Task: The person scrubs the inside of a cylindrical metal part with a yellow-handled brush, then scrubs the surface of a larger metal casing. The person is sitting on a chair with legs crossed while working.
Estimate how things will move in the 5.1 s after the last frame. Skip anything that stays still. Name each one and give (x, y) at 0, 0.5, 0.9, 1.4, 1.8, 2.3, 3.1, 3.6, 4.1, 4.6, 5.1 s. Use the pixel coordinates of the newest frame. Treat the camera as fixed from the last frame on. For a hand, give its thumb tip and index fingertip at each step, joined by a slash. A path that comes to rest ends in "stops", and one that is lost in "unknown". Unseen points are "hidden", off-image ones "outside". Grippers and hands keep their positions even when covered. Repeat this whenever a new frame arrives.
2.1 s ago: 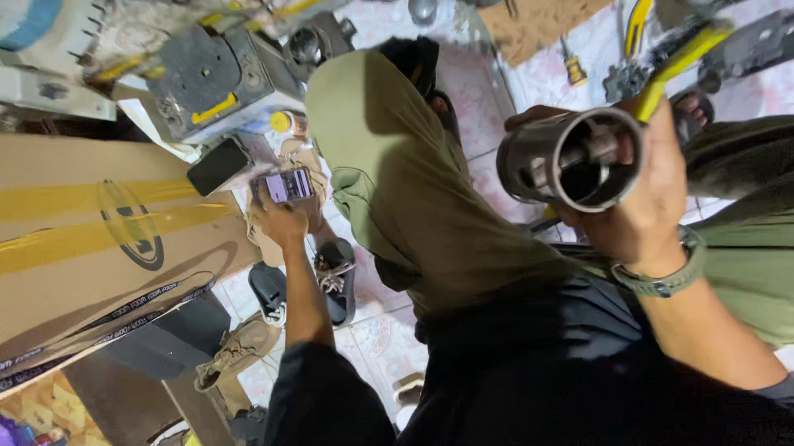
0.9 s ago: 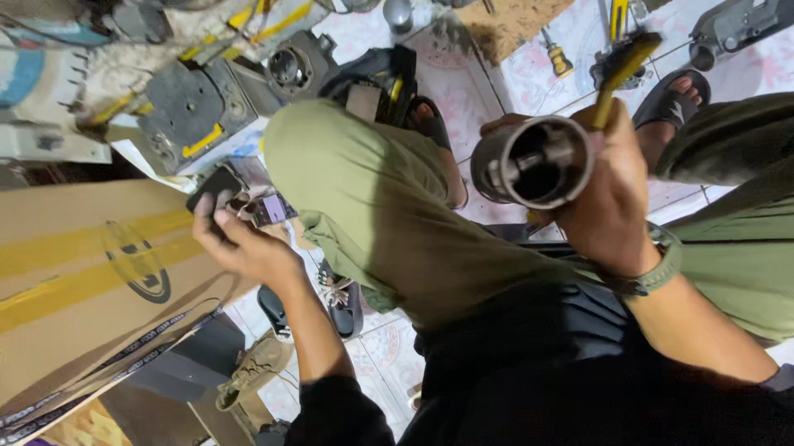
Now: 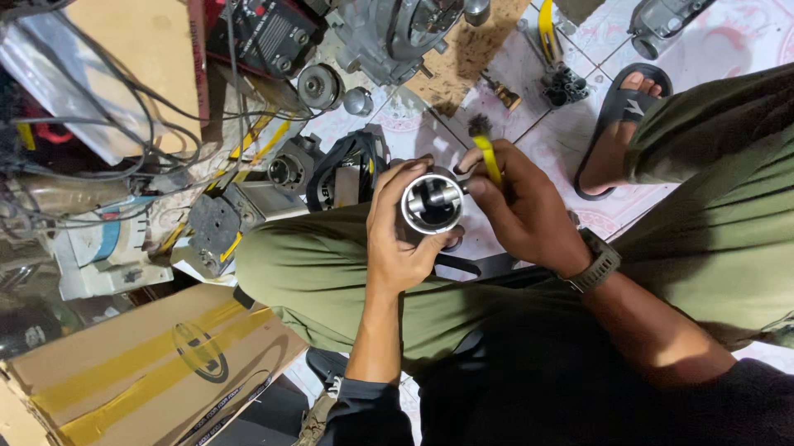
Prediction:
cylindrical metal piston: (432, 204) (430, 189) (432, 190) (435, 190) (432, 187) (433, 185) (435, 187) (437, 189) (437, 187) (437, 190) (439, 184)
yellow-handled wire brush: (489, 159) (499, 146) (512, 142) (499, 154) (493, 162) (496, 163) (474, 181) (476, 171) (479, 170) (480, 171) (483, 165)
left hand: (461, 226)/(421, 167) (459, 211)/(419, 155) (461, 209)/(420, 157) (465, 215)/(423, 157) (457, 214)/(418, 155) (453, 213)/(414, 151) (428, 193)/(421, 151) (440, 191)/(428, 144) (442, 189)/(426, 146) (437, 187)/(426, 144) (452, 187)/(440, 145)
right hand: (475, 176)/(472, 184) (483, 168)/(474, 163) (487, 161)/(477, 150) (474, 181)/(469, 164) (471, 189)/(466, 169) (470, 186)/(469, 170) (466, 189)/(470, 173) (471, 185)/(476, 169) (470, 179)/(473, 174) stops

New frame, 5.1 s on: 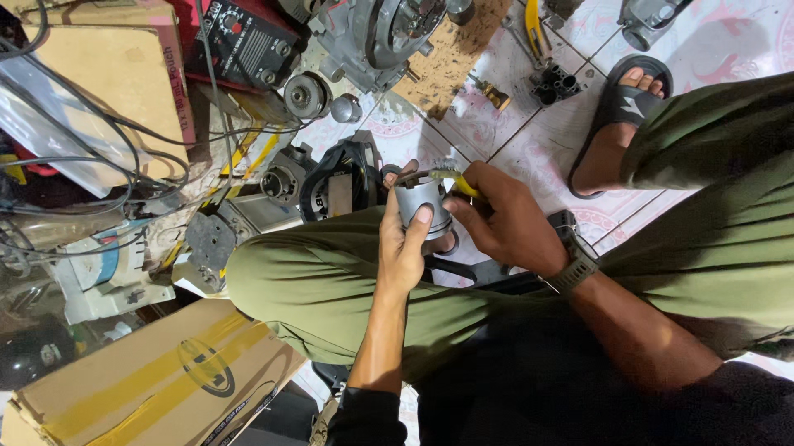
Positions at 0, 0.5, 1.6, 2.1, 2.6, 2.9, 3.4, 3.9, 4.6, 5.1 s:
cylindrical metal piston: (421, 207) (424, 82) (468, 134) stops
yellow-handled wire brush: (464, 186) (644, 21) outside outside outside outside outside outside (617, 17) (644, 2)
grey metal casing: (651, 15) (651, 15) (651, 15) (651, 15) (651, 15) outside outside outside (626, 123) (410, 109)
left hand: (432, 212)/(420, 166) (439, 83)/(409, 78) (481, 140)/(456, 121) (580, 55)/(551, 47) (679, 39)/outside (662, 37)/outside (659, 55)/(586, 46) (526, 59)/(524, 95) (473, 83)/(540, 62) (361, 128)/(409, 79)
right hand: (450, 197)/(460, 191) (596, 48)/(600, 32) (693, 11)/(680, 8) outside outside outside outside (622, 15)/(646, 36) (562, 83)/(574, 54) (650, 5)/(584, 33)

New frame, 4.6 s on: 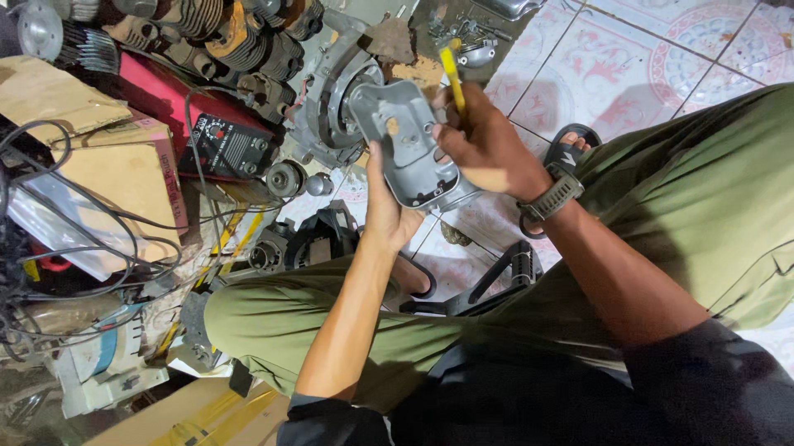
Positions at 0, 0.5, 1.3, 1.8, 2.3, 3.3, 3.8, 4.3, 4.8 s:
yellow-handled wire brush: (455, 87) (484, 75) (388, 146) (387, 133) (368, 102) outside outside outside outside
grey metal casing: (407, 142) (333, 162) (336, 180) (349, 180) (328, 168) (358, 24) outside (316, 37) (318, 57)
left hand: (374, 142)/(425, 122) (302, 187)/(339, 148) (286, 201)/(323, 161) (307, 200)/(346, 162) (252, 203)/(296, 156) (235, 4)/(260, 2) outside (135, 15)/(203, 17) (224, 26)/(262, 30)
right hand: (434, 133)/(438, 113) (484, 76)/(457, 99) (392, 159)/(393, 175) (383, 171)/(401, 170) (360, 157)/(381, 146) outside unknown

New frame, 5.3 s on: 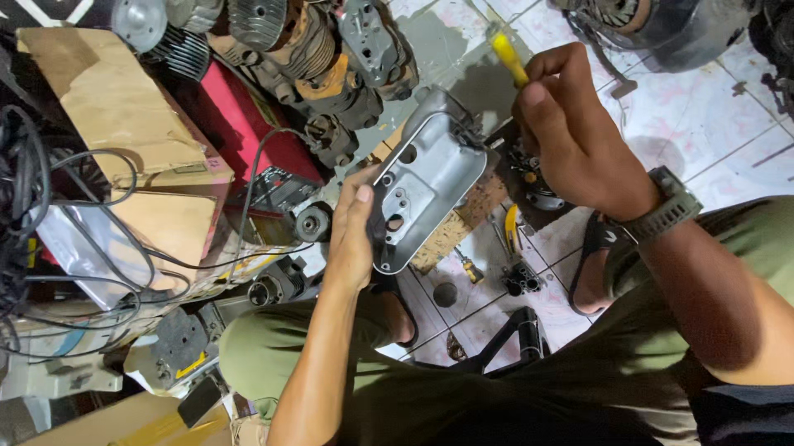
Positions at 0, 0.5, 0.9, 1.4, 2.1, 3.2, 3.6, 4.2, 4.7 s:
yellow-handled wire brush: (517, 72) (511, 111) (511, 134) (471, 182) (495, 159) (469, 244) (472, 243) (537, 161) (500, 150)
grey metal casing: (426, 186) (427, 181) (421, 168) (435, 162) (454, 169) (445, 159) (449, 158) (416, 157) (413, 166)
left hand: (365, 188)/(381, 173) (365, 190)/(377, 180) (360, 188)/(375, 165) (394, 183)/(389, 164) (408, 179)/(408, 167) (408, 210)/(397, 179) (412, 216)/(399, 177) (370, 199)/(396, 169) (364, 182)/(402, 163)
right hand: (534, 94)/(528, 93) (526, 120)/(528, 114) (523, 144)/(527, 122) (482, 189)/(481, 185) (492, 167)/(510, 174) (477, 235)/(452, 163) (477, 236)/(450, 159) (523, 174)/(522, 105) (508, 161)/(505, 145)

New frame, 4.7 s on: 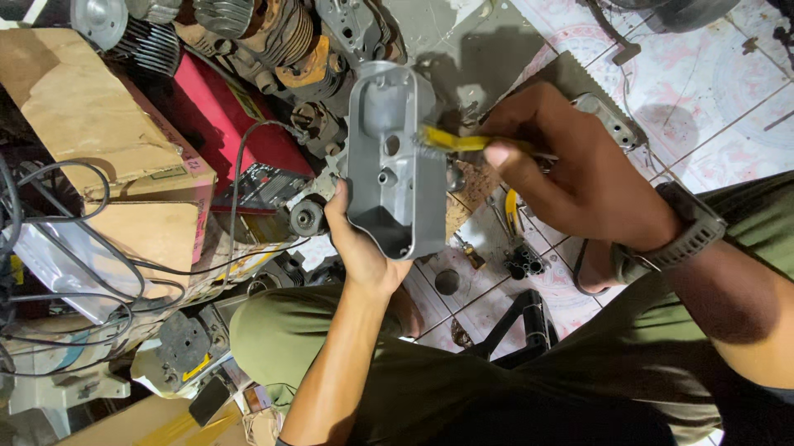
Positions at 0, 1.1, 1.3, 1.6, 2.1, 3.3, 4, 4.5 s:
yellow-handled wire brush: (484, 144) (470, 158) (473, 153) (466, 153) (452, 191) (461, 180) (469, 170) (491, 137)
grey metal casing: (395, 161) (401, 176) (398, 172) (399, 174) (408, 168) (411, 177) (407, 181) (402, 184)
left hand: (343, 183)/(383, 159) (336, 194)/(365, 166) (336, 180)/(391, 157) (350, 187)/(396, 165) (360, 186)/(404, 178) (370, 192)/(418, 177) (368, 196)/(411, 192) (365, 201)/(404, 191)
right hand: (493, 157)/(490, 137) (495, 151)/(480, 144) (493, 155)/(480, 140) (470, 160)/(482, 160) (450, 201)/(454, 199) (441, 203)/(463, 201) (447, 188)/(471, 194) (492, 147)/(483, 157)

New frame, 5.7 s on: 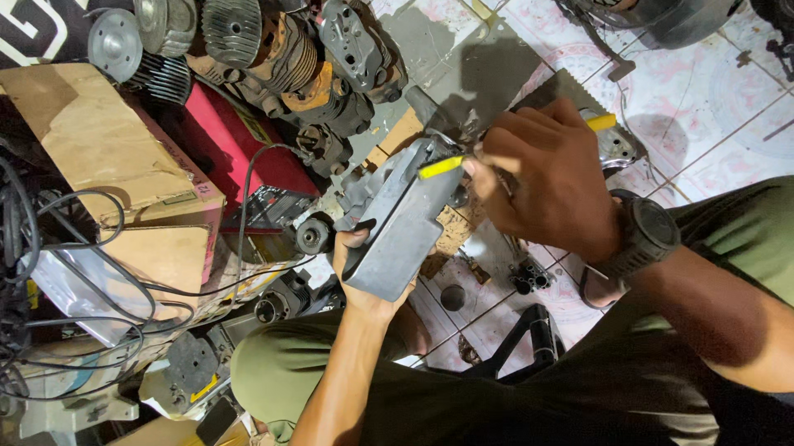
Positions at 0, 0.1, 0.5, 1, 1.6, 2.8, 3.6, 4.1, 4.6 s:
yellow-handled wire brush: (496, 151) (488, 169) (496, 160) (486, 175) (491, 166) (499, 156) (500, 155) (497, 166) (486, 179)
left hand: (365, 231)/(401, 199) (365, 230)/(406, 199) (366, 230)/(413, 206) (365, 231)/(408, 206) (363, 232)/(411, 208) (363, 235)/(407, 208) (364, 236)/(407, 215) (365, 235)/(405, 212) (364, 237)/(410, 217)
right hand: (471, 161)/(492, 179) (464, 179)/(470, 190) (470, 165)/(483, 184) (458, 185)/(477, 201) (463, 177)/(479, 192) (481, 159)/(490, 180) (478, 160)/(496, 181) (467, 175)/(485, 191) (459, 190)/(487, 208)

